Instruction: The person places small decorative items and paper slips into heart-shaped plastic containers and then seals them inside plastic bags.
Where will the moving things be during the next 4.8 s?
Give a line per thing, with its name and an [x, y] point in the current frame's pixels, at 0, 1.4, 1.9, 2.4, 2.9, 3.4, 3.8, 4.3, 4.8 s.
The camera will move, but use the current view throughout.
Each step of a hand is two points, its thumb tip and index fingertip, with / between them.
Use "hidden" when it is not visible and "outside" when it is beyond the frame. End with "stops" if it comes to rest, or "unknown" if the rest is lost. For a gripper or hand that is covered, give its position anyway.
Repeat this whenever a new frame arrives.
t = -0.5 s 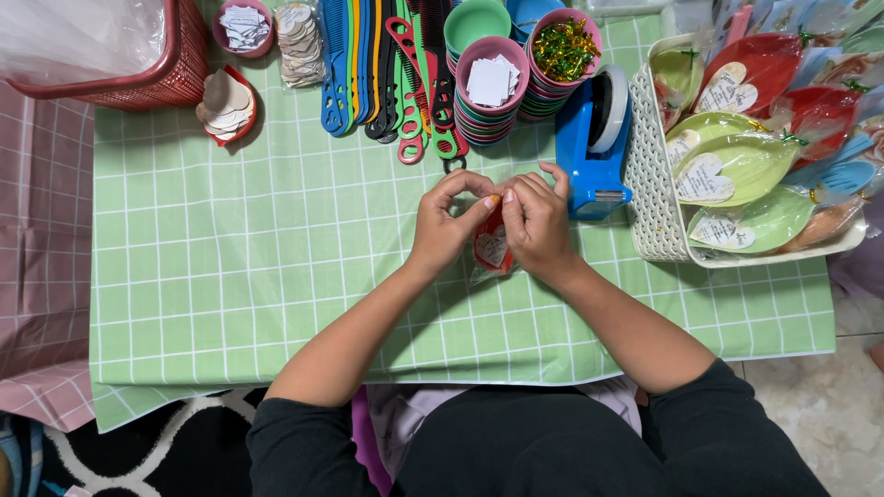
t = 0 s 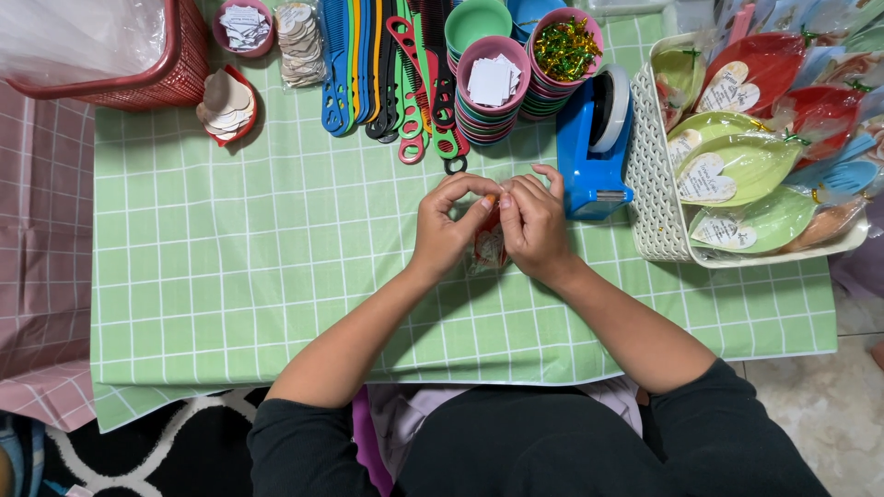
red leaf-shaped dish with heart tag in clear plastic bag: [490, 240] [497, 238] [496, 238] [497, 244] [492, 235] [495, 242] [493, 251] [494, 251] [510, 258]
left hand: [492, 196]/[499, 191] [495, 196]/[498, 192] [491, 190]/[487, 176] [485, 189]/[488, 185] [488, 192]/[485, 188] [478, 182]/[480, 178] [488, 189]/[489, 182] [492, 188]/[492, 179] [508, 140]/[522, 135]
right hand: [504, 194]/[500, 203] [508, 189]/[502, 205] [504, 191]/[498, 204] [502, 195]/[501, 209] [486, 202]/[490, 207] [492, 199]/[488, 209] [483, 209]/[491, 220] [490, 202]/[490, 214] [495, 211]/[499, 227]

